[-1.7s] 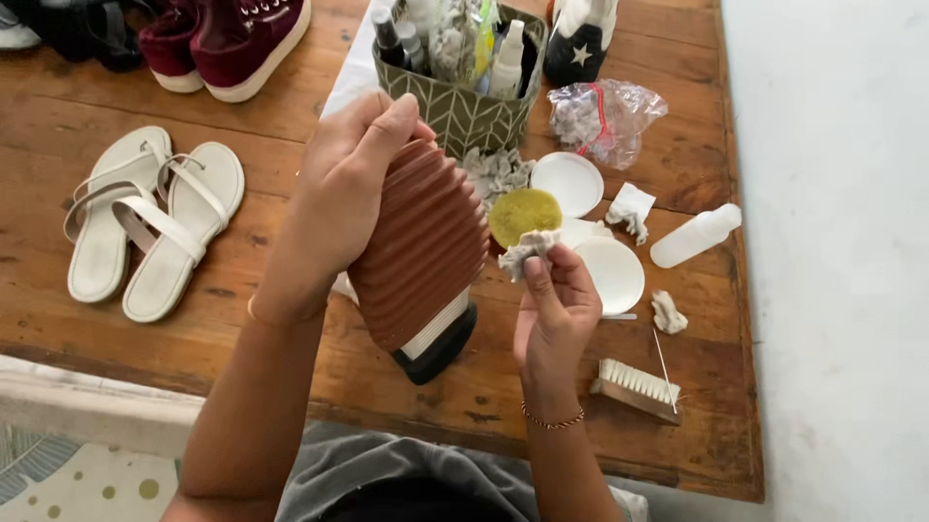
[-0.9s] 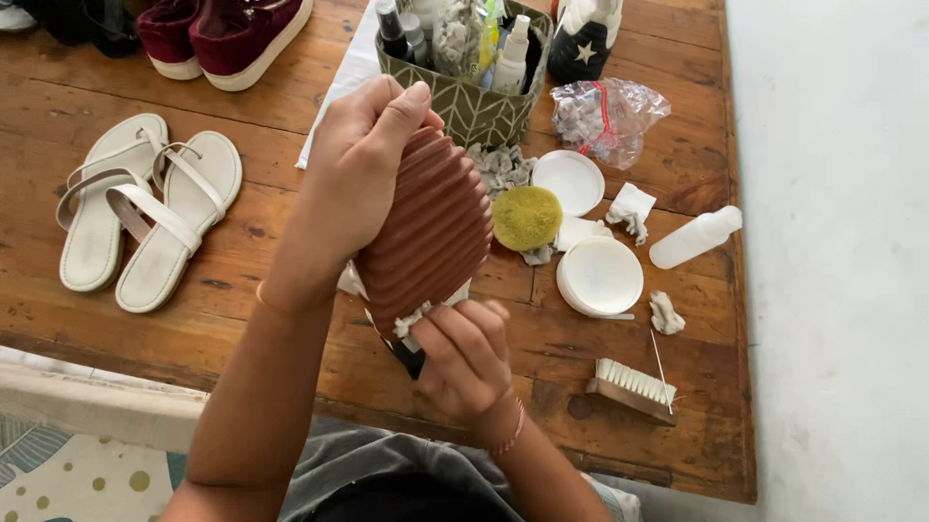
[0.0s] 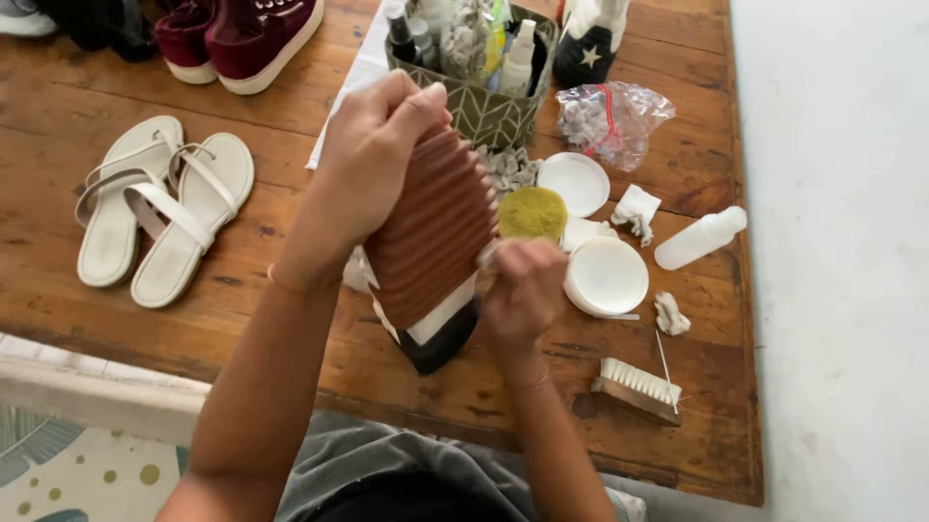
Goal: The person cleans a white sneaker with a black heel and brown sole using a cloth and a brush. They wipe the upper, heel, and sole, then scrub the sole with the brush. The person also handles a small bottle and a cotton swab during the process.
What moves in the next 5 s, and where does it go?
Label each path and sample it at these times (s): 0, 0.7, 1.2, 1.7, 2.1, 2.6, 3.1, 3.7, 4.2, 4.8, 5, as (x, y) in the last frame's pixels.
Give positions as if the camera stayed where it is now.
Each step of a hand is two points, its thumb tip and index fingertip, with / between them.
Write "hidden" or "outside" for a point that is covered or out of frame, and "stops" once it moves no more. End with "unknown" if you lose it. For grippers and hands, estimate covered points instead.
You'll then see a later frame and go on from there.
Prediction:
white sneaker with black heel and ribbed brown sole: (431, 244) (426, 231) (426, 249) (428, 246) (430, 285) (432, 288) (443, 292) (435, 312) (441, 319) (453, 304) (430, 307)
small crumpled dirty white cloth: (489, 255) (417, 311) (499, 259) (486, 265) (435, 252) (467, 265) (504, 245) (460, 248) (464, 274) (510, 236) (464, 272)
left hand: (444, 88)/(441, 136) (428, 83)/(439, 128) (451, 111)/(436, 146) (422, 74)/(438, 141) (387, 120)/(485, 189) (400, 157)/(499, 213) (389, 165)/(493, 221) (358, 198)/(497, 230) (362, 230)/(508, 234) (369, 252)/(484, 156) (345, 205)/(470, 124)
right hand: (509, 256)/(495, 257) (428, 333)/(408, 324) (513, 268)/(502, 266) (495, 285)/(480, 283) (474, 281)/(454, 265) (477, 286)/(478, 284) (516, 256)/(509, 253) (496, 306)/(490, 266) (488, 327)/(462, 307) (523, 243)/(510, 241) (493, 305)/(488, 285)

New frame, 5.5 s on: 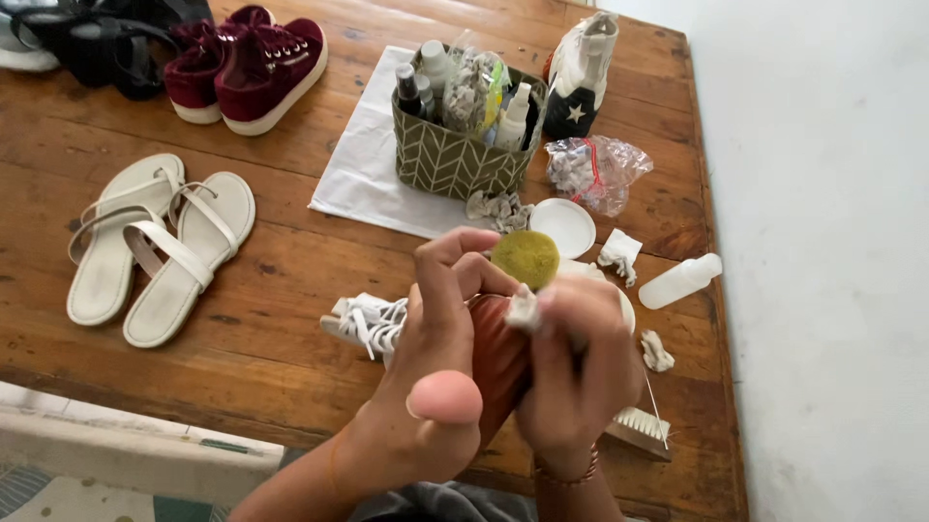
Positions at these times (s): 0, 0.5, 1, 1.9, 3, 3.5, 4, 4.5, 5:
white sneaker with black heel and ribbed brown sole: (491, 362) (454, 359) (436, 344) (474, 323) (492, 335) (423, 357) (449, 383) (468, 385) (503, 397)
small crumpled dirty white cloth: (523, 307) (573, 292) (467, 331) (454, 355) (405, 418) (571, 348) (469, 377) (488, 357) (539, 348)
left hand: (455, 412)/(490, 248) (376, 342)/(472, 251) (378, 281)/(486, 288) (407, 254)/(494, 272) (451, 262)/(516, 289) (438, 285)/(480, 292) (492, 283)/(452, 306) (517, 280)/(464, 303) (558, 274)/(499, 303)
right hand: (549, 324)/(539, 305) (591, 289)/(610, 277) (483, 364)/(471, 349) (450, 417)/(436, 405) (457, 428)/(454, 426) (599, 349)/(630, 357) (503, 383)/(487, 373) (502, 384)/(498, 372) (568, 411)/(556, 382)

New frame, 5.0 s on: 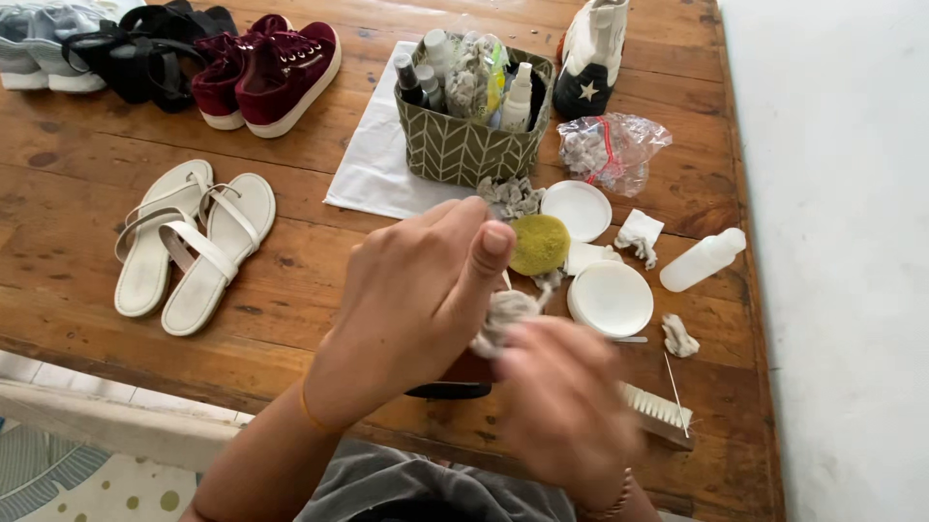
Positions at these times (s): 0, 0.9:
small crumpled dirty white cloth: (505, 318) (554, 296)
left hand: (507, 237)/(471, 276) (476, 257)/(452, 286)
right hand: (532, 380)/(523, 352) (570, 292)/(567, 289)

